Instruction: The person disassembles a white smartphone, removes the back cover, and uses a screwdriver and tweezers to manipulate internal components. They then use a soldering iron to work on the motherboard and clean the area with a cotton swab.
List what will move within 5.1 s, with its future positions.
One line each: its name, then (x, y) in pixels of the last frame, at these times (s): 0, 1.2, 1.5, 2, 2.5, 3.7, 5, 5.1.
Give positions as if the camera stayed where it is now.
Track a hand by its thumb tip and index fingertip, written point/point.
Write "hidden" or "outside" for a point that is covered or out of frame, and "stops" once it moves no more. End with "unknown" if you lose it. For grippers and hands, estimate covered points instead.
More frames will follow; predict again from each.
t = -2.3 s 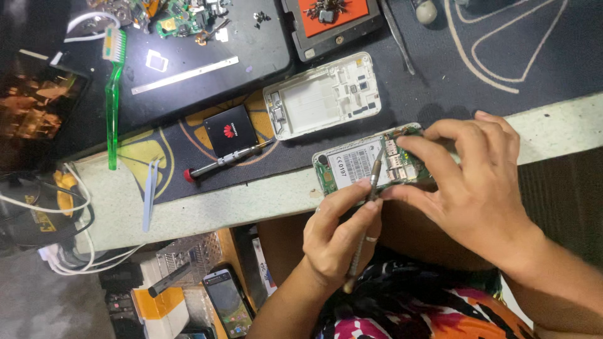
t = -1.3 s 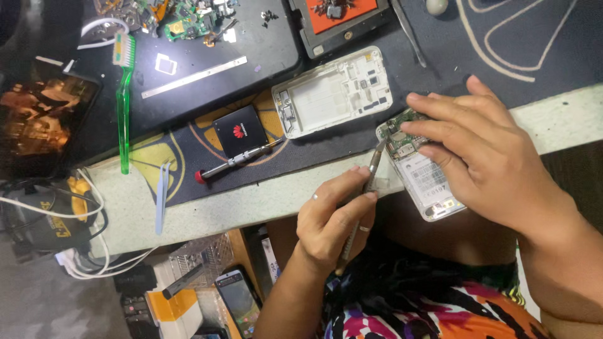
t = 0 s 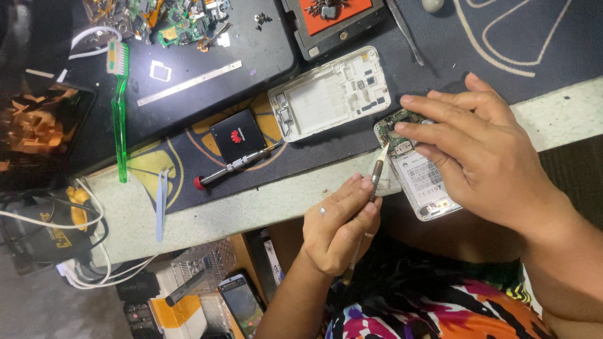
metal precision knife: (366, 213) (366, 210) (371, 207) (381, 201) (381, 204) (362, 208) (378, 219) (378, 217)
left hand: (378, 193)/(369, 200) (374, 196)/(368, 200) (379, 195)/(373, 197) (390, 199)/(386, 200) (391, 191)/(381, 193) (378, 185)/(363, 194) (394, 200)/(381, 208) (390, 200)/(378, 207)
right hand: (418, 149)/(401, 129) (412, 151)/(399, 134) (413, 151)/(399, 134) (414, 152)/(401, 135) (412, 151)/(398, 134) (418, 149)/(392, 133) (419, 157)/(387, 121) (417, 155)/(390, 119)

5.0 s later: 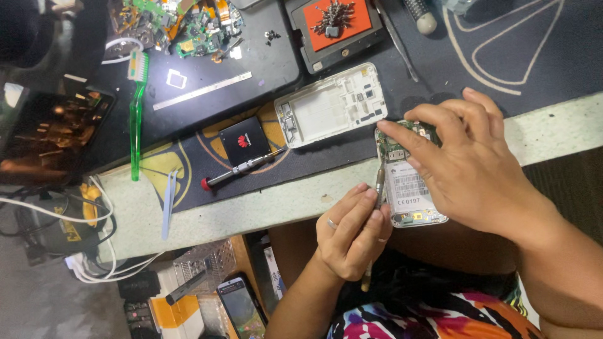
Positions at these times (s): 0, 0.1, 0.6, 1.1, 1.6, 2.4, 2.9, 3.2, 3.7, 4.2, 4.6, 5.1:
metal precision knife: (374, 218) (374, 217) (374, 216) (372, 212) (358, 220) (371, 216) (390, 223) (390, 224) (390, 222) (392, 220) (382, 237) hidden
left hand: (389, 202)/(377, 208) (385, 201)/(374, 207) (385, 203)/(374, 209) (383, 196)/(373, 206) (376, 199)/(362, 206) (386, 198)/(376, 205) (397, 211)/(391, 213) (399, 212)/(392, 216) (401, 213)/(392, 217) (403, 206)/(392, 224) (401, 222)/(392, 226) outside
right hand: (414, 163)/(384, 129) (412, 161)/(386, 128) (412, 161)/(393, 127) (412, 169)/(418, 112) (422, 170)/(432, 88) (423, 165)/(437, 94) (419, 164)/(428, 103) (418, 167)/(423, 110) (417, 164)/(423, 120) (421, 161)/(424, 153) (416, 167)/(429, 120) (428, 161)/(430, 108)

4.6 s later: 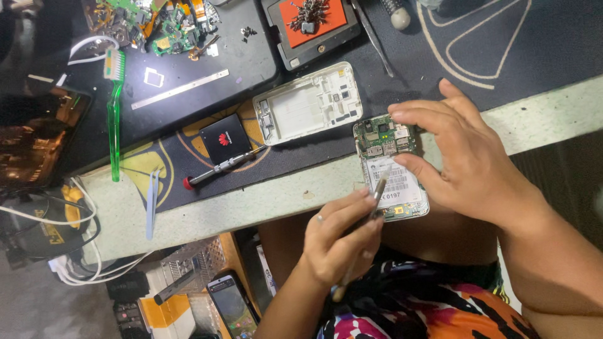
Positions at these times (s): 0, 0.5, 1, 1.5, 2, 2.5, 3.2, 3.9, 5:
opened smartphone with green circuit board: (391, 168) (388, 170) (388, 169) (388, 169) (387, 170) (387, 160) (392, 166) (382, 164) (410, 155)
metal precision knife: (364, 233) hidden hidden hidden hidden (293, 268) (323, 215) (334, 219) (303, 209)
left hand: (382, 218)/(372, 222) outside outside/(358, 332) outside/(341, 311) (319, 324)/(340, 298) (248, 291)/(318, 267) (354, 210)/(347, 200) (359, 205)/(355, 202) (328, 196)/(321, 187)
right hand: (396, 163)/(405, 116) (407, 157)/(406, 105) (395, 171)/(398, 108) (392, 171)/(397, 113) (392, 169)/(397, 116) (389, 151)/(396, 123) (437, 180)/(440, 171) (422, 210)/(412, 195) (406, 192)/(392, 147)

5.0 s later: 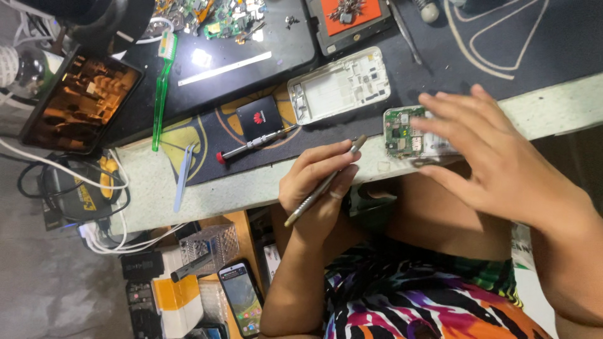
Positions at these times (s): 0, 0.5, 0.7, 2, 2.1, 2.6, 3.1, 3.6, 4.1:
opened smartphone with green circuit board: (435, 131) (428, 129) (427, 128) (418, 128) (416, 128) (409, 131) (411, 131) (415, 126) (434, 121)
metal precision knife: (330, 177) (337, 184) (350, 180) (332, 159) stops
left hand: (354, 166)/(349, 156) (359, 170)/(350, 165) (369, 167)/(361, 163) (359, 146)/(351, 143) (359, 146)/(351, 143) (356, 149)/(348, 145) (357, 148)/(350, 145) stops
right hand: (428, 170)/(418, 123) (416, 160)/(406, 107) (416, 158)/(409, 113) (394, 131)/(399, 120) (395, 131)/(399, 121) (396, 132)/(402, 126) (397, 131)/(403, 127) (405, 134)/(391, 127) (403, 124)/(401, 123)

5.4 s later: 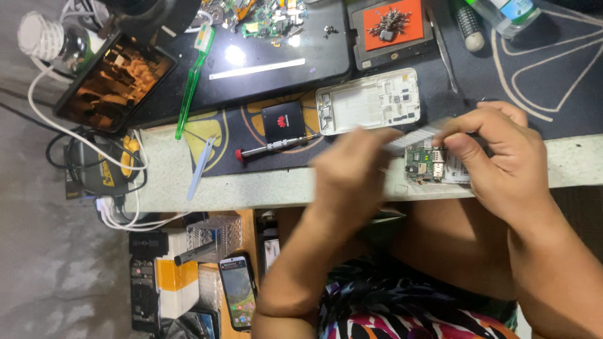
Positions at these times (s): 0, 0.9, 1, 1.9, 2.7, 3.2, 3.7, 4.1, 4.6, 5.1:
opened smartphone with green circuit board: (457, 160) (457, 160) (457, 160) (456, 150) (460, 144) (458, 148) (458, 149) (456, 149) (459, 150) (458, 155)
metal precision knife: (400, 143) (240, 195) (221, 201) (364, 196) (378, 209) (393, 221) (390, 221) (379, 219) (390, 223) (396, 221)
left hand: (384, 147)/(393, 132) (199, 140)/(227, 144) (237, 172)/(269, 160) (402, 182)/(396, 171) (404, 180)/(400, 183) (410, 193)/(402, 200) (412, 190)/(404, 193) (407, 184)/(399, 184) (413, 190)/(405, 195) (413, 197)/(407, 202)
right hand: (446, 139)/(447, 138) (487, 126)/(487, 141) (504, 118)/(492, 141) (446, 179)/(438, 151) (447, 181)/(430, 172) (454, 184)/(432, 172) (453, 186)/(434, 172) (461, 184)/(433, 178) (453, 184)/(463, 159) (446, 180)/(457, 145)

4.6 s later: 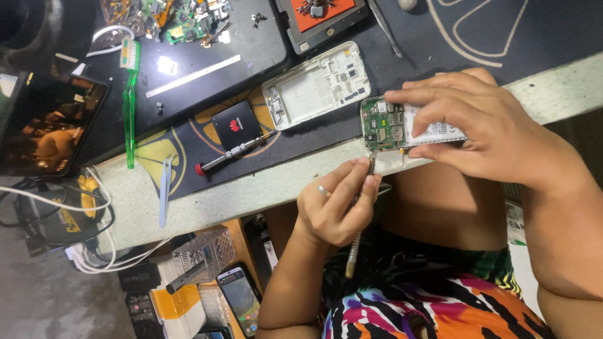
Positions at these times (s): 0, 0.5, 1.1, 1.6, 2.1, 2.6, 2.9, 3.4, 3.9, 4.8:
metal precision knife: (361, 212) (367, 208) (362, 209) (353, 220) (350, 215) (345, 218) (346, 221) (354, 219) (357, 216) (359, 209)
left hand: (377, 172)/(369, 180) (379, 178)/(373, 186) (378, 177)/(367, 185) (366, 184)/(359, 193) (358, 174)/(354, 176) (357, 177)/(352, 181) (358, 183)/(354, 188) (363, 181)/(356, 191) (368, 183)/(359, 195) (375, 182)/(366, 188)
right hand: (416, 156)/(420, 130) (409, 153)/(411, 116) (405, 156)/(411, 114) (406, 153)/(410, 111) (405, 153)/(410, 110) (405, 153)/(410, 112) (406, 153)/(411, 111) (407, 152)/(412, 112) (408, 153)/(411, 111) (382, 154)/(378, 99)

